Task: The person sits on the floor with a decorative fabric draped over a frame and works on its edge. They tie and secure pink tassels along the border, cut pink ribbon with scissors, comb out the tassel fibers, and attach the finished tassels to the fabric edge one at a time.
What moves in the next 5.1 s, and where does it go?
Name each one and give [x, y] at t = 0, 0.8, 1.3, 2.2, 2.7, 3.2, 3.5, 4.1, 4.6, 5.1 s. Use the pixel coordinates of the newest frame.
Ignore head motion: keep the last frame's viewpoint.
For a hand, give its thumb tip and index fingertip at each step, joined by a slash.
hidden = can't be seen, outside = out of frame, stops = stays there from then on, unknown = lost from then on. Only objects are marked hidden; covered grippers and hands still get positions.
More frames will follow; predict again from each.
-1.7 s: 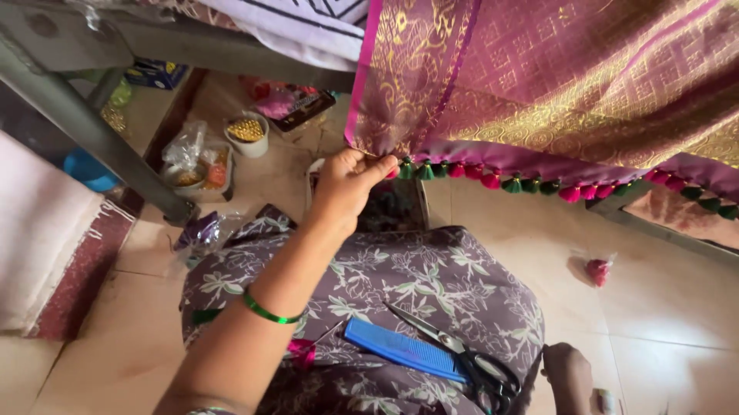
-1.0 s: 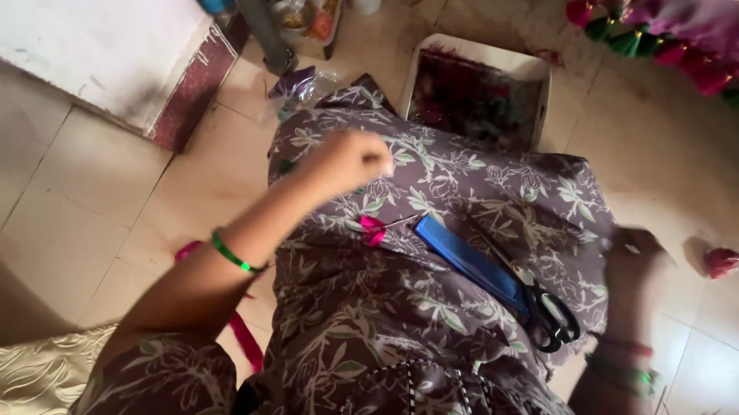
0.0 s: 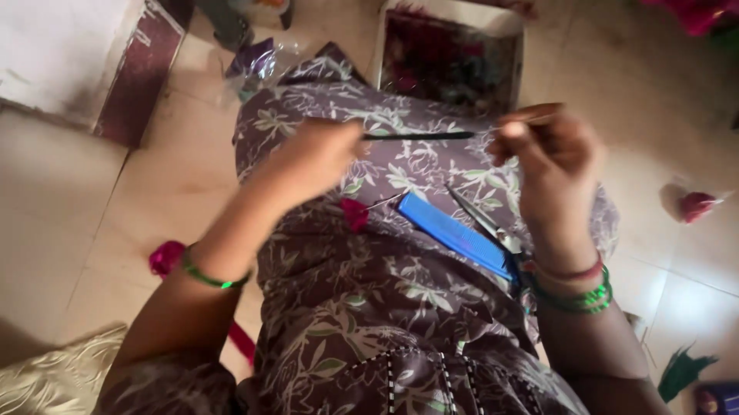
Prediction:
short green thread bundle with needle: [416, 136] [299, 181] stops
small coiled pink thread with needle: [354, 213] [505, 170] [490, 219] stops
small pink thread tuft: hidden hidden hidden hidden [663, 269] [489, 170] [493, 182] [510, 177] [501, 197] [489, 187]
left hand: [357, 152]/[354, 155] [444, 158]/[443, 153] [493, 217]/[491, 211] outside [488, 78]/[462, 76] [496, 170]/[500, 162] [503, 179]/[502, 173] [508, 176]/[512, 168] [497, 197]/[495, 185] [480, 178]/[484, 167]
right hand: [509, 124]/[510, 122] [514, 198]/[516, 196] [565, 277]/[573, 264] [557, 288]/[567, 283] [650, 277]/[653, 276] [521, 161]/[536, 147] [535, 159]/[542, 153] [544, 158]/[551, 144] [518, 170]/[521, 168] [512, 179]/[511, 177]

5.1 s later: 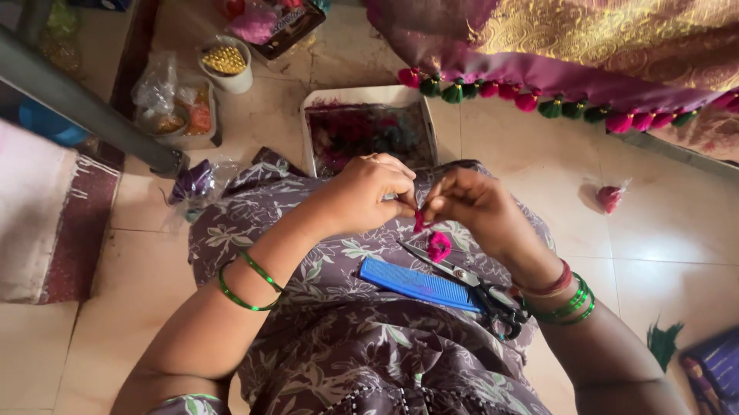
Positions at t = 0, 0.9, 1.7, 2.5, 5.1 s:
small coiled pink thread with needle: [439, 246] [439, 246] [439, 246] [404, 212] hidden
small pink thread tuft: [418, 219] [422, 200] [416, 206] hidden hidden
left hand: [408, 214]/[407, 204] [415, 201]/[412, 200] [402, 212]/[402, 211] [393, 207]/[398, 187] [160, 312]/[137, 306]
right hand: [434, 207]/[432, 206] [421, 213]/[423, 190] [434, 208]/[433, 202] [437, 210]/[430, 209] [465, 214]/[452, 209]

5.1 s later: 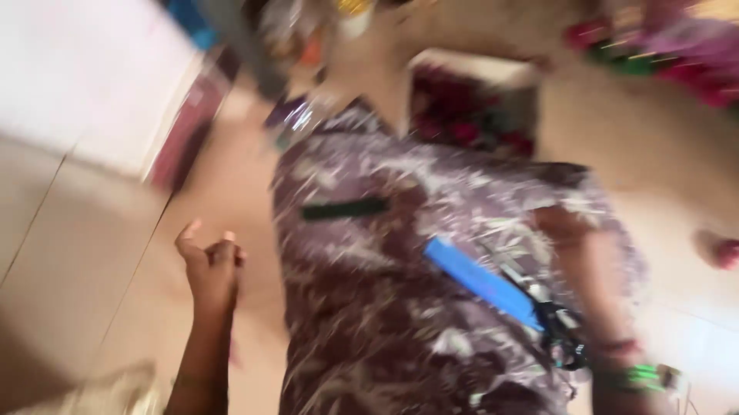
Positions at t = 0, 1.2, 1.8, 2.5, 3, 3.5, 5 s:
pink and gold saree with tassels: [670, 40] [670, 40] outside outside stops
long pink thread skein: hidden [423, 240] [445, 252] [522, 251] [570, 233] [627, 240] [560, 201]
left hand: [230, 238]/[212, 227] [416, 89]/[413, 72] [568, 51]/[555, 42] [483, 206]/[473, 240] [531, 212]/[515, 211] [549, 195]/[579, 190] [486, 162]/[480, 154]
right hand: [549, 234]/[535, 224] [516, 246]/[508, 234] [529, 258]/[522, 245] [661, 280]/[656, 265] [547, 237]/[544, 222] [608, 226]/[610, 213] [657, 257]/[648, 253]

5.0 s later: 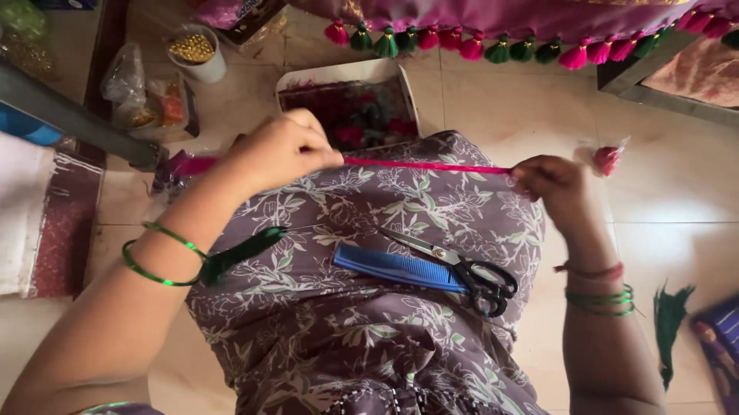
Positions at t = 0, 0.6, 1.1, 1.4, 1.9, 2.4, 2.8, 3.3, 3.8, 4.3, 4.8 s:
long pink thread skein: [381, 164] [406, 171] [399, 149] [359, 137] [377, 124] [385, 125] [432, 134] [411, 150] [432, 172] [436, 165] [411, 194]
left hand: [332, 153]/[328, 147] [400, 167]/[392, 157] [414, 129]/[397, 123] [382, 108]/[369, 101] [370, 101]/[362, 86] [365, 85]/[360, 75] [387, 125]/[387, 117] [386, 135]/[383, 130] [412, 156]/[402, 147] [418, 177]/[413, 171] [383, 208]/[383, 213]
right hand: [518, 175]/[512, 174] [438, 186]/[434, 180] [410, 165]/[406, 126] [383, 145]/[384, 136] [429, 123]/[432, 96] [495, 108]/[492, 101] [524, 128]/[521, 115] [463, 164]/[460, 164] [497, 197]/[489, 171] [486, 180]/[486, 154] [462, 195]/[458, 195]

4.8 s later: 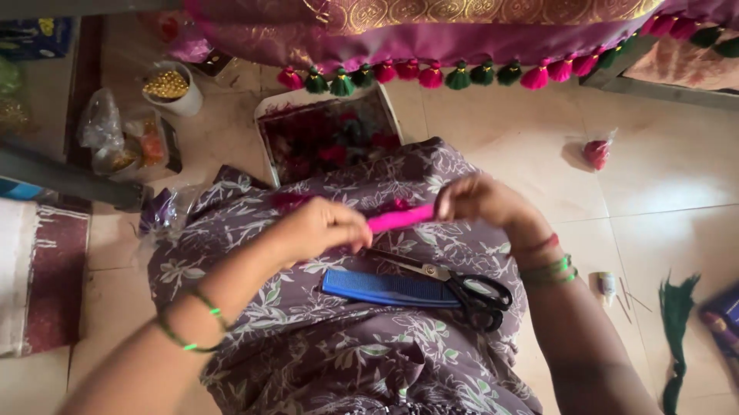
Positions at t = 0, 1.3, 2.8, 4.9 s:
black-handled scissors: [439, 273] [439, 273] [478, 302] [456, 277]
long pink thread skein: [393, 218] [385, 173] [362, 193] outside
left hand: [364, 236]/[366, 241] [398, 161]/[391, 172] [406, 215]/[405, 208] outside
right hand: [445, 213]/[441, 213] [407, 175]/[400, 148] [512, 343]/[496, 325] [480, 182]/[482, 186]

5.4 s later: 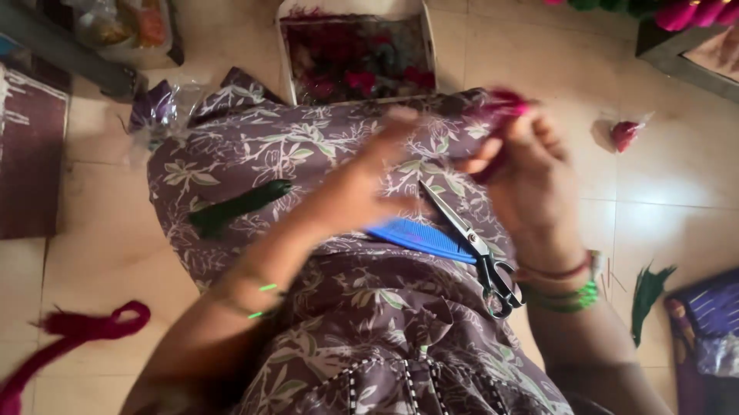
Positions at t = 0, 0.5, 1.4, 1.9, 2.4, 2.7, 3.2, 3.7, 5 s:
blue comb: [423, 239] [423, 239] [394, 221] [414, 229] [537, 216] [615, 263] [611, 243] [595, 235] [575, 211]
short length of pink thread: [499, 124] [509, 153] [280, 150] [331, 132] [519, 123] [513, 174] [533, 220] [518, 213] [502, 202]
left hand: [411, 197]/[412, 125] [297, 168]/[289, 166] [243, 141]/[246, 138] [328, 142]/[327, 136] [513, 148]/[501, 144] [556, 220]/[556, 219] [500, 210]/[497, 207] [479, 202]/[490, 183] [450, 196]/[462, 183]
right hand: [526, 116]/[515, 129] [660, 112]/[642, 125] [422, 226]/[412, 216] [466, 251]/[451, 236] [574, 224]/[562, 220] [663, 276]/[592, 248] [642, 238]/[606, 253] [582, 253]/[582, 251] [571, 236]/[582, 222]

